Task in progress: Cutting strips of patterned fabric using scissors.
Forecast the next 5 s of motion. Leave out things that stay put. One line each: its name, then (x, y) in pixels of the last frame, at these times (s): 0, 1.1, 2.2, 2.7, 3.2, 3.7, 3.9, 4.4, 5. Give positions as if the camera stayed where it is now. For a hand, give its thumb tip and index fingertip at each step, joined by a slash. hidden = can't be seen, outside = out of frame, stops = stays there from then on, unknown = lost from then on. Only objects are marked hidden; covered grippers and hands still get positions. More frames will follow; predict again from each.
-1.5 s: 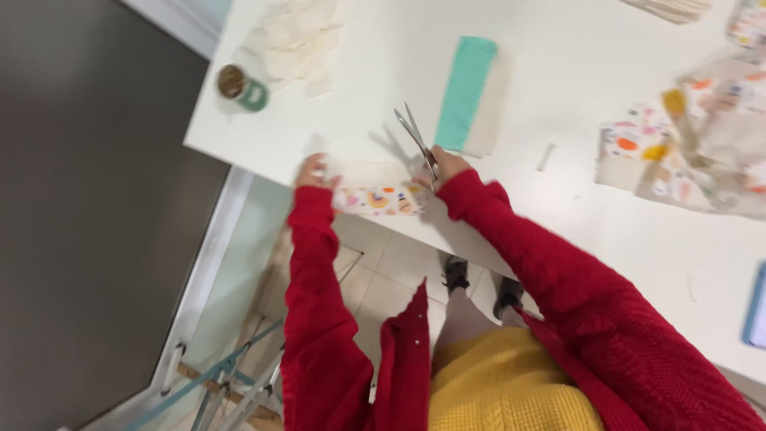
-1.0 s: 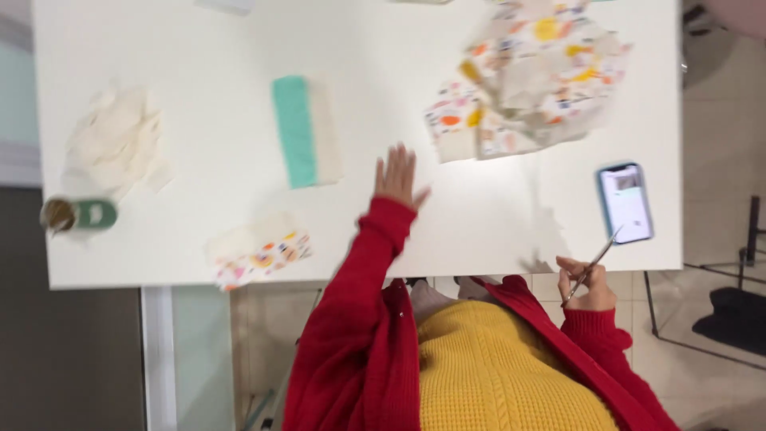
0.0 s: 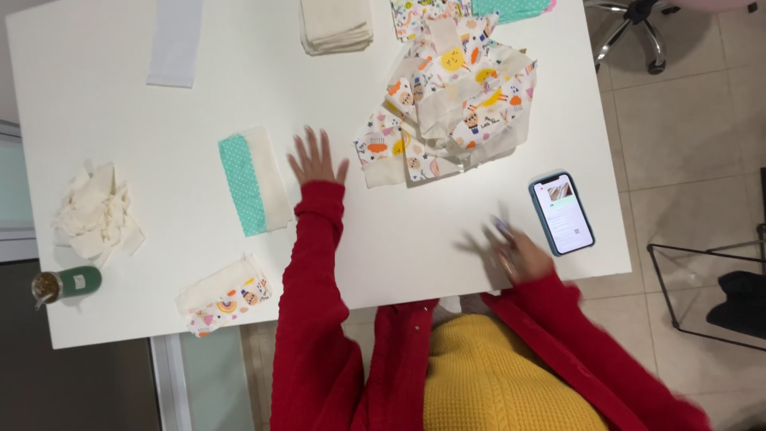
metal scissors: (507, 237) outside (439, 278) (422, 265) (461, 254) (491, 208) (481, 199) (490, 186) (453, 207)
patterned and cream strip with sun and orange cloud: hidden hidden (341, 246) (328, 254) (300, 249) stops
patterned and cream strip with orange shapes: hidden outside (441, 221) (441, 221) (441, 221) (419, 230) (415, 226) (416, 231) (398, 250)
bunch of chained patterned fabric strips: (452, 102) (461, 94) (429, 107) stops
right hand: (500, 250)/(501, 221) outside (443, 299)/(450, 305) (418, 287)/(428, 290) (454, 281)/(461, 277) (491, 232)/(504, 228) (481, 223)/(492, 218) (485, 213)/(494, 205) (454, 224)/(439, 208)

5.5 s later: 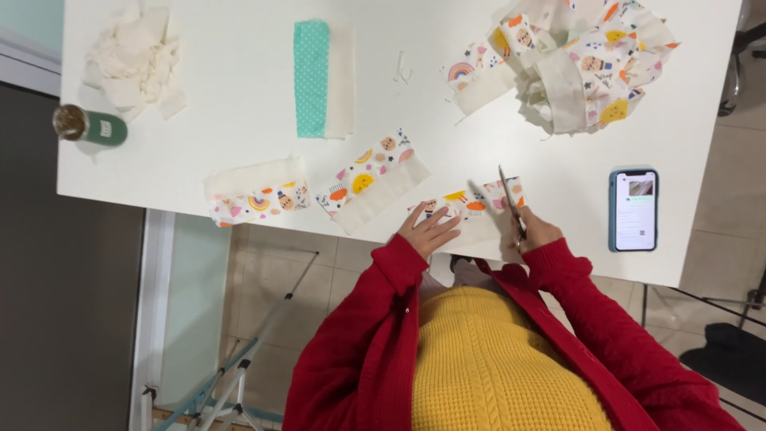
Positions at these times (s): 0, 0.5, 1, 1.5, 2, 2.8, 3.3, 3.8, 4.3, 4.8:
metal scissors: (512, 207) (543, 185) (521, 193) (539, 202) (541, 177) (545, 162) (432, 165) (428, 183) (495, 186) (568, 184)
patterned and cream strip with central rainbow: (256, 192) (256, 192) (256, 192) (256, 192) (256, 192) (256, 192) (256, 192) (281, 185) (438, 184) (510, 212)
patterned and cream strip with sun and orange cloud: (373, 181) (376, 176) (452, 210) (473, 237) (477, 211) (471, 211) (368, 219) (361, 201) (416, 227) (416, 227)
left hand: (431, 234)/(454, 227) (353, 188)/(343, 177) (440, 206)/(444, 155) (429, 234)/(420, 193) (436, 219)/(415, 184) (433, 212)/(424, 204) (345, 200)/(338, 180) (297, 179)/(287, 161) (420, 170)/(409, 160) (467, 211)/(448, 183)
right hand: (513, 237)/(512, 212) (514, 206)/(528, 197) (506, 196)/(500, 196) (503, 228)/(527, 214) (512, 204)/(538, 192) (511, 199)/(539, 179) (435, 180)/(442, 179) (426, 195)/(427, 192) (467, 234)/(475, 198) (545, 222)/(566, 203)

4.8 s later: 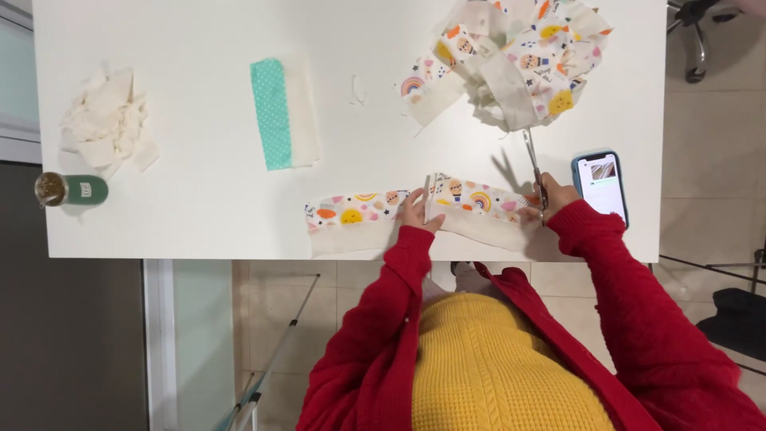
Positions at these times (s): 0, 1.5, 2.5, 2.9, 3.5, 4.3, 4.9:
metal scissors: (536, 175) (528, 247) (550, 265) (607, 238) (489, 128) (467, 199) (465, 206)
patterned and cream strip with central rainbow: (481, 212) (322, 217) (322, 217) (322, 217) (322, 217) (322, 217) (288, 206)
patterned and cream strip with yellow corners: hidden hidden (516, 75) (715, 26) (376, 275) (415, 207) (395, 202)
patterned and cream strip with sun and pink rainbow: hidden hidden hidden hidden (425, 151) (498, 170) (505, 169)
left hand: (444, 216)/(422, 192) (472, 140)/(457, 115) (518, 66)/(506, 53) (622, 15)/outside (362, 210)/(385, 173) (362, 219)/(383, 197) (314, 212)/(290, 192)
right hand: (520, 215)/(538, 193) (518, 264)/(525, 259) (540, 287)/(547, 279) (567, 253)/(570, 253) (464, 135)/(466, 129) (457, 211)/(472, 186) (457, 218)/(476, 197)

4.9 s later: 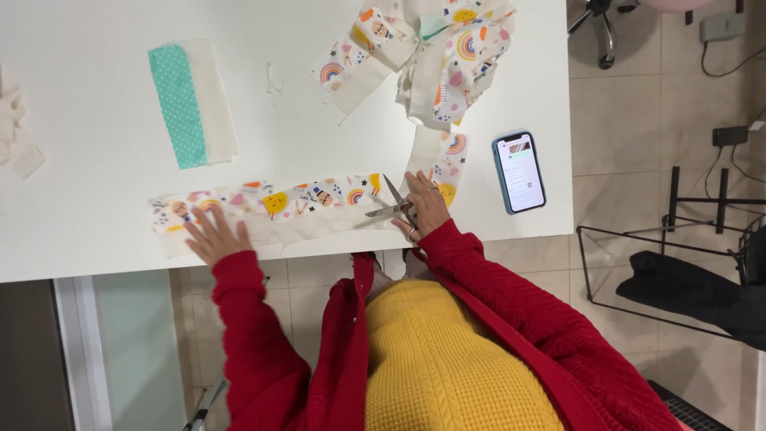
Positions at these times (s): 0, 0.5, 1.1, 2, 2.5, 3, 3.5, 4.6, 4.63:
metal scissors: (400, 207) (401, 207) (402, 207) (401, 206) (400, 206) (400, 205) (400, 206) (427, 220) (425, 219)
patterned and cream strip with central rainbow: (209, 219) (172, 221) stops
left hand: (242, 223)/(210, 204) (225, 221)/(193, 198) (226, 219)/(196, 196) (227, 218)/(197, 195) (226, 216)/(196, 194) (227, 216)/(197, 194) (226, 216)/(197, 193) (337, 248)/(326, 215) (344, 248)/(333, 216)
right hand: (393, 220)/(410, 198) (395, 221)/(411, 200) (396, 222)/(411, 201) (395, 221)/(410, 199) (394, 220)/(409, 198) (396, 220)/(409, 198) (395, 220)/(409, 198) (410, 244)/(412, 228) (407, 245)/(409, 229)

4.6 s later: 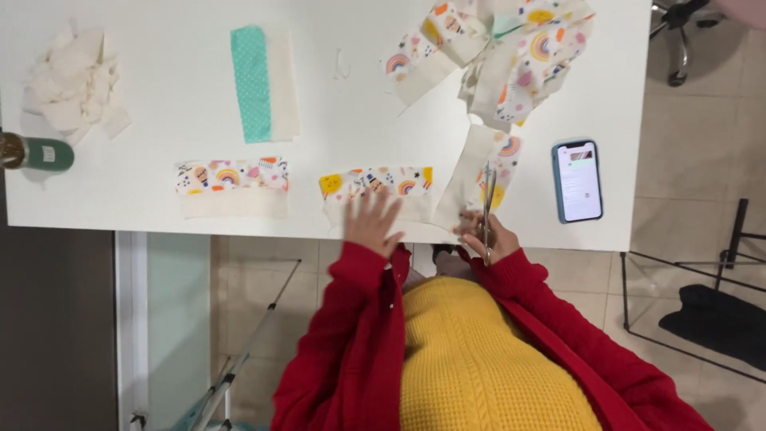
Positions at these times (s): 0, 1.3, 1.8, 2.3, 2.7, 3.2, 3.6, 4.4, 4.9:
metal scissors: (487, 213) (432, 244) (397, 253) (357, 245) (352, 242) (351, 231) (351, 226) (431, 212) (413, 203)
patterned and cream strip with yellow corners: (377, 195) (357, 201) (375, 188) (375, 188) (375, 188) (375, 188) (375, 188) (368, 182) (274, 190)
left hand: (397, 233)/(392, 199) (405, 235)/(379, 201) (349, 219)/(334, 201) (336, 230)/(331, 230) (334, 230)/(330, 231) (334, 232)/(330, 232) (333, 230)/(329, 229) (334, 172)/(313, 150) (256, 189)/(249, 173)
right hand: (465, 236)/(468, 221) (426, 264)/(430, 272) (397, 275)/(406, 282) (351, 266)/(365, 278) (346, 261)/(361, 272) (345, 252)/(359, 263) (344, 246)/(357, 254) (417, 241)/(424, 250) (399, 228)/(408, 232)

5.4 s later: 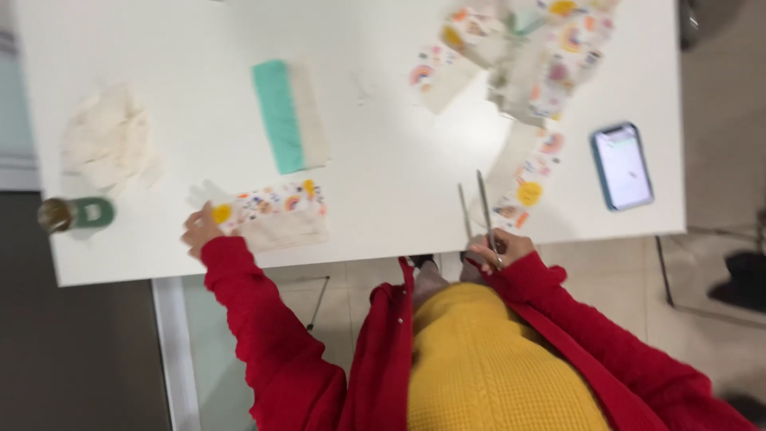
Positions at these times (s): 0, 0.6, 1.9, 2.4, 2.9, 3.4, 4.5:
metal scissors: (488, 221) (532, 210) (501, 163) (490, 156) (485, 139) (465, 194) (314, 165)
patterned and cream strip with sun and pink rainbow: (522, 177) (510, 181) (432, 190) (431, 189) (442, 190) (407, 207) (288, 215)
left hand: (234, 224)/(207, 201) (483, 232)/(489, 209) (469, 216)/(459, 180) (467, 217)/(457, 180) (406, 202)/(397, 195) (406, 240)/(408, 237) (260, 213)/(235, 206)
right hand: (474, 247)/(484, 252) (515, 237)/(521, 240) (503, 182)/(519, 185) (496, 180)/(521, 174) (481, 171)/(480, 157) (464, 207)/(462, 203) (323, 181)/(328, 178)

